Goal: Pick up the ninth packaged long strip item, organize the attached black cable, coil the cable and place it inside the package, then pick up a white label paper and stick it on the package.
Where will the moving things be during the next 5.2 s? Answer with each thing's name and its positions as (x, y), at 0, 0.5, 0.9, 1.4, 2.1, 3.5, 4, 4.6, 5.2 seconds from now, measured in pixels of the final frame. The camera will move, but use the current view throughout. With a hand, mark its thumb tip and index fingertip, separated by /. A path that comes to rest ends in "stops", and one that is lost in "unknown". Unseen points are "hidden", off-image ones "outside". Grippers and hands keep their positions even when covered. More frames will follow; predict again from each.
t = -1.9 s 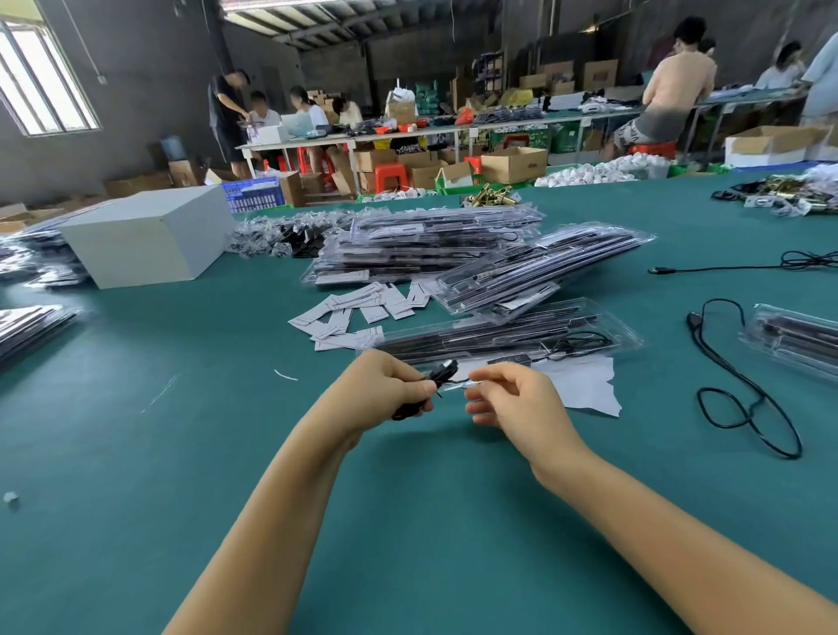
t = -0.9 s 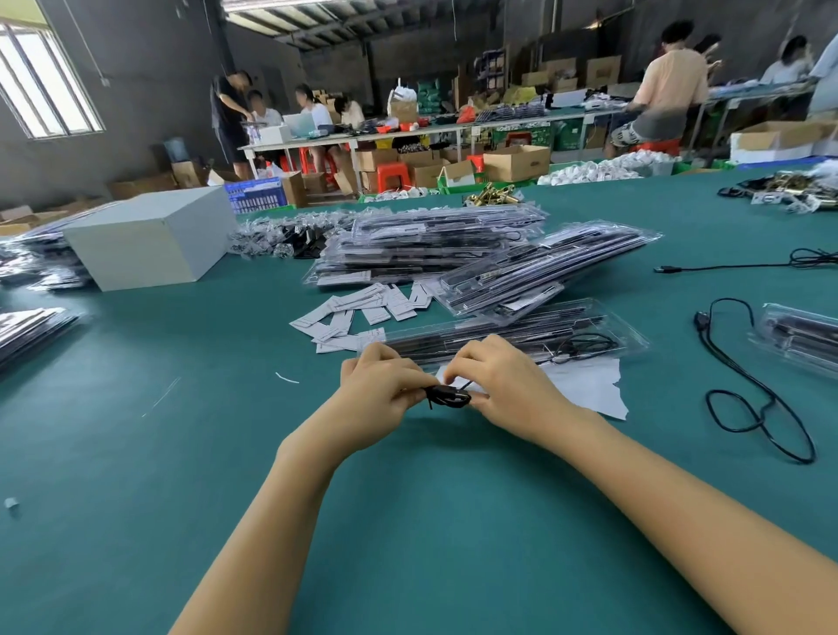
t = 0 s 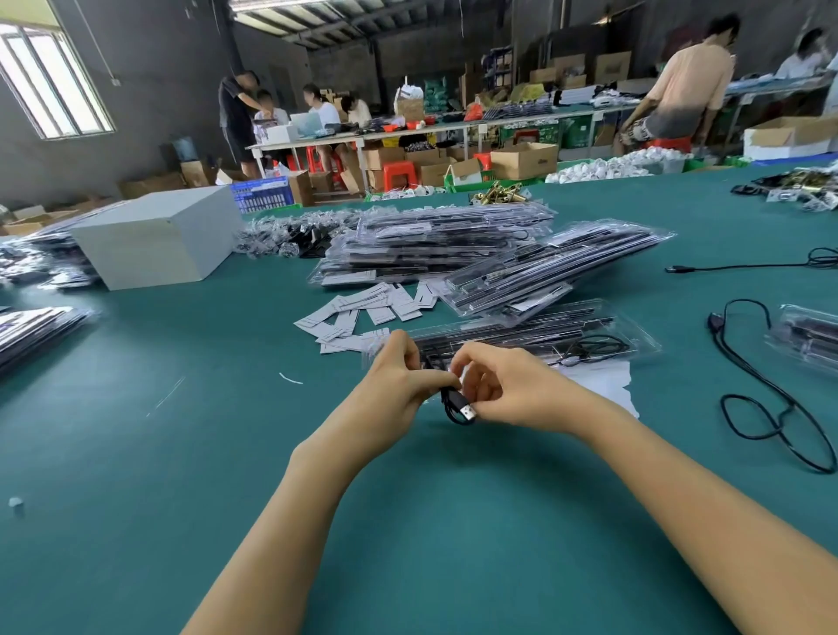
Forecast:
coiled black USB cable: (456, 402) (452, 401) (459, 400) (469, 379) (470, 387) (453, 397) (442, 394) (453, 388) (449, 387)
left hand: (437, 381)/(461, 379) (425, 390)/(462, 389) (441, 375)/(440, 372) (455, 376)/(467, 411) (456, 382)/(451, 382) (434, 393)/(440, 395) (431, 372)/(431, 381) (439, 374)/(443, 375) (425, 366)/(433, 374)
right hand: (469, 407)/(450, 383) (444, 393)/(453, 395) (448, 389)/(457, 395) (454, 378)/(465, 384) (495, 400)/(495, 407) (497, 399)/(476, 385) (470, 359)/(467, 359) (472, 357)/(471, 356) (477, 354)/(476, 355)

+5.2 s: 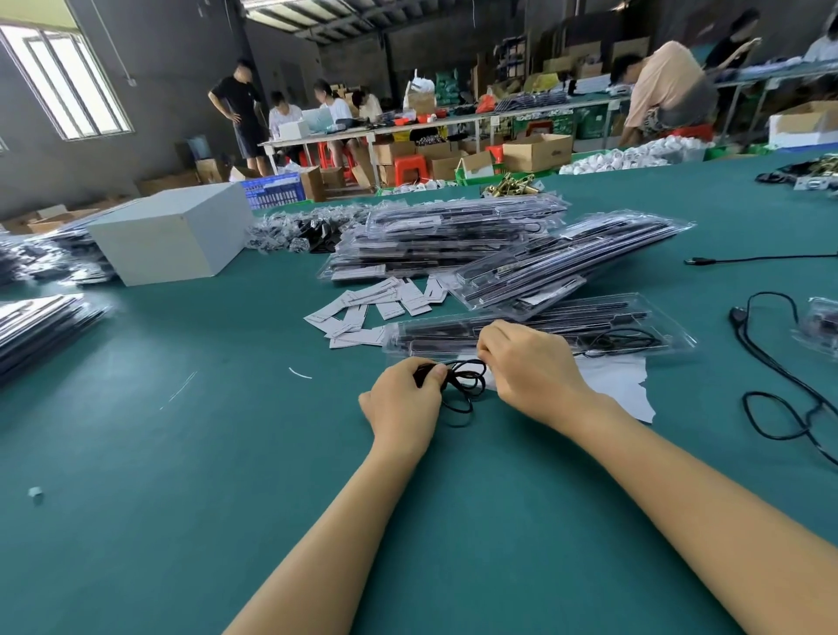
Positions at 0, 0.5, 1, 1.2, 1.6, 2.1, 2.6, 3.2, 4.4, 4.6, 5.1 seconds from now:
coiled black USB cable: (458, 382) (440, 374) (440, 376) (443, 369) (444, 372) (445, 372) (441, 371) (437, 372) (437, 372) (436, 372) hidden
small folded white paper card: (329, 325) (329, 325) (329, 325) (329, 325) (329, 325) (329, 325) (329, 325) (334, 323) (320, 328) (356, 381) (412, 376)
left hand: (435, 361)/(443, 369) (434, 360)/(440, 368) (456, 384)/(436, 372) (438, 372)/(431, 374) (424, 366)/(435, 358) (435, 367)/(436, 344) (434, 374)/(434, 368) (326, 326)/(342, 345) (273, 323)/(277, 305) (306, 395)/(326, 377) (361, 393)/(388, 376)
right hand: (487, 349)/(486, 350) (447, 383)/(460, 388) (461, 375)/(473, 382) (474, 395)/(477, 394) (491, 394)/(478, 397) (487, 409)/(472, 400) (446, 401)/(453, 366) (432, 403)/(447, 365) (438, 398)/(452, 369) stops

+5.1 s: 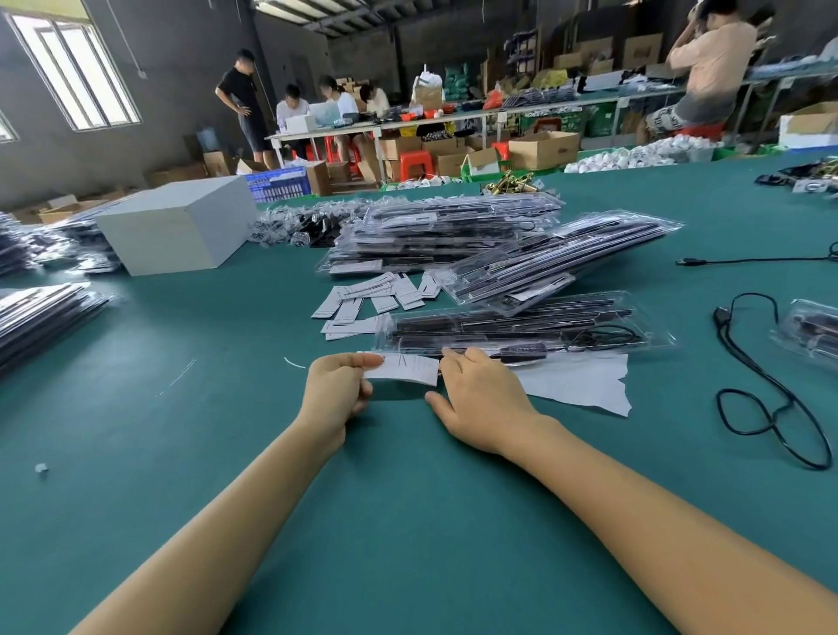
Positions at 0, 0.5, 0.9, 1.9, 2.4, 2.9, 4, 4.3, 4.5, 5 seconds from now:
clear plastic package of black strips: (521, 333) (521, 333) (528, 334) (544, 331) stops
small folded white paper card: (402, 368) (408, 363) (425, 364) (445, 360) (460, 356) (467, 352) (462, 359) (458, 360) stops
left hand: (351, 383)/(377, 367) (369, 370)/(374, 356) (392, 368)/(383, 368) (406, 379)/(420, 356) (434, 385)/(433, 352) (432, 386)/(430, 347) (408, 375)/(415, 380) (390, 362)/(389, 362) (396, 361)/(398, 366) (421, 366)/(422, 372)
right hand: (424, 389)/(441, 359) (425, 390)/(441, 365) (448, 376)/(451, 376) (482, 413)/(484, 402) (460, 407)/(460, 381) (462, 395)/(481, 378) (493, 398)/(483, 393) (497, 403)/(483, 395) (495, 389)/(482, 386) (501, 379)/(487, 380)

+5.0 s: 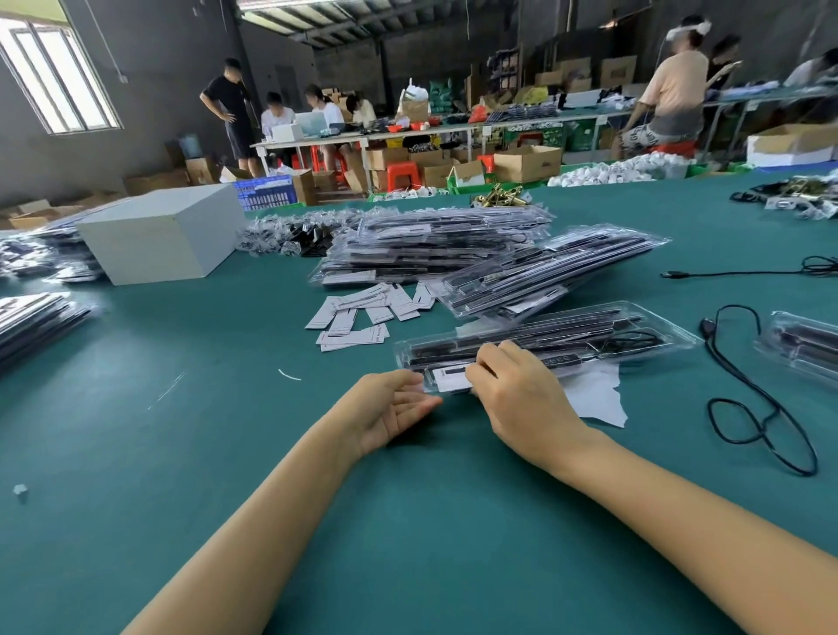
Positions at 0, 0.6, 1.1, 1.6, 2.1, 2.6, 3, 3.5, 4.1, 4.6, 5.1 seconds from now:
clear plastic package of black strips: (545, 344) (559, 343) (555, 346) (543, 346) (591, 289) (583, 283) (575, 291) (575, 295) (574, 294) (562, 294) (538, 347)
coiled black USB cable: hidden hidden hidden hidden (481, 337) (477, 343) (473, 347) (480, 350) (474, 340) (460, 338) (458, 350)
small folded white paper card: (454, 377) (468, 377) (473, 380) (487, 378) (491, 364) (489, 365) (486, 370) (492, 372) (486, 362) (478, 356) (471, 370)
left hand: (422, 378)/(422, 384) (443, 381)/(449, 387) (438, 385)/(443, 389) (427, 381)/(431, 386) (424, 364)/(432, 365) (428, 371)/(434, 372) (426, 376)/(432, 380) (437, 385)/(444, 384) (425, 366)/(430, 365) (419, 368)/(421, 369) (414, 364)/(411, 370)
right hand: (501, 390)/(488, 391) (487, 384)/(486, 387) (484, 397)/(487, 393) (510, 356)/(528, 377) (518, 337)/(516, 350) (511, 344)/(519, 347) (506, 352)/(511, 350) (505, 361)/(505, 354) (505, 359)/(503, 351) (507, 346)/(494, 351) (489, 366)/(545, 406)

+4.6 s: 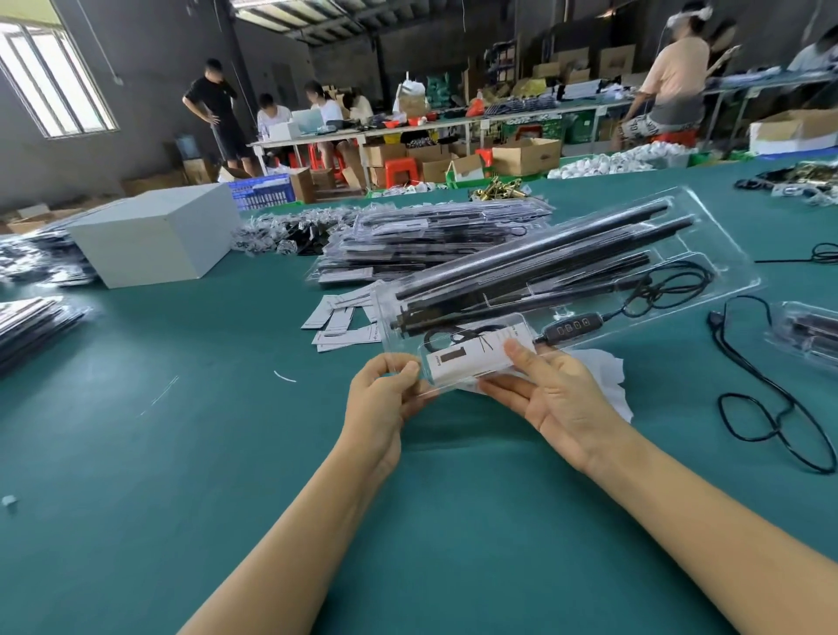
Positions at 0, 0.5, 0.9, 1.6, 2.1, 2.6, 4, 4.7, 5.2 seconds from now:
clear plastic package of black strips: (563, 288) (540, 343) (546, 341) (553, 335) (562, 325) (654, 106) (495, 356) (508, 416) (515, 419)
coiled black USB cable: (458, 336) (456, 348) (454, 357) (458, 355) hidden hidden (587, 358) (607, 411) (606, 408)
small folded white paper card: (477, 355) (470, 369) (468, 382) (467, 382) hidden hidden hidden (611, 425) (596, 421)
white sheet of barcode labels: (602, 380) (602, 380) (602, 380) (602, 380) (602, 380) (602, 380) (602, 380) (602, 380) (488, 328)
left hand: (416, 368)/(418, 369) (411, 363)/(408, 370) (411, 380)/(410, 378) (408, 378)/(415, 381) (437, 329)/(453, 340) (424, 287)/(423, 331) (383, 364)/(379, 376) (409, 326)/(406, 336) (422, 348)/(417, 344)
right hand: (507, 344)/(494, 349) (489, 365)/(547, 405) (504, 409)/(507, 359) (523, 397)/(501, 355) (470, 334)/(460, 321) outside (641, 347)/(646, 343) (678, 400)/(679, 392) (667, 392)/(666, 389)

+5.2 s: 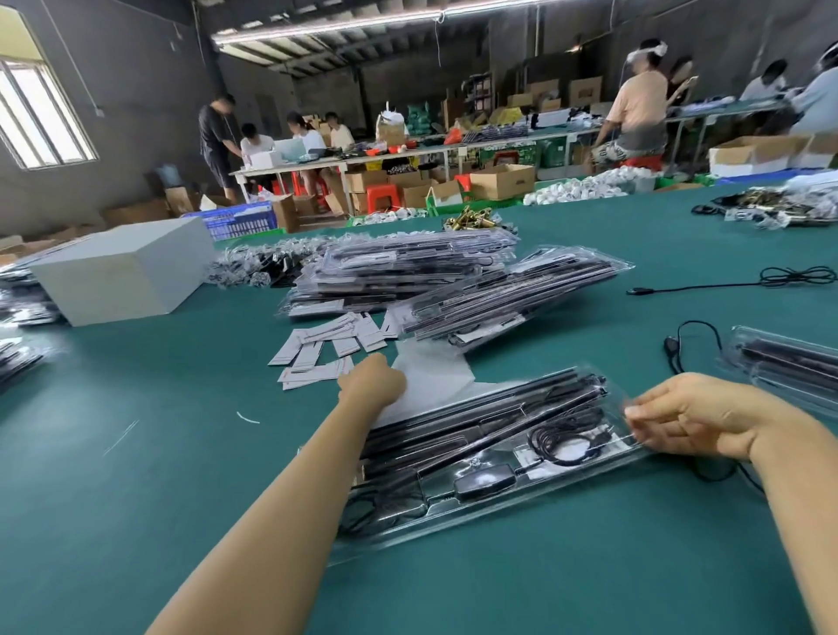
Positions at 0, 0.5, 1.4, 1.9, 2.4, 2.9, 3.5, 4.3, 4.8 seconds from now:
clear plastic package of black strips: (478, 454) (471, 445) (430, 484) stops
coiled black USB cable: (566, 440) (569, 428) hidden hidden hidden hidden hidden hidden (546, 431)
small folded white paper card: (557, 454) (557, 436) hidden hidden hidden hidden hidden hidden (535, 443)
white sheet of barcode labels: (429, 374) (273, 330) (429, 397) (451, 419) (486, 422) (501, 464) (492, 465) (486, 472) (309, 374)
left hand: (388, 383)/(383, 378) (262, 328)/(263, 347) (383, 377)/(375, 367) (462, 424)/(459, 391) (403, 398)/(408, 391) (449, 402)/(466, 400) (439, 413)/(457, 406) (444, 427)/(459, 412) (251, 392)/(234, 372)
right hand: (622, 423)/(622, 419) (617, 416)/(616, 409) (503, 343)/(524, 316) (449, 391)/(486, 330) (530, 384)/(522, 363) (437, 422)/(411, 387) (472, 425)/(483, 433) (490, 420)/(502, 418) (567, 317)/(573, 317)

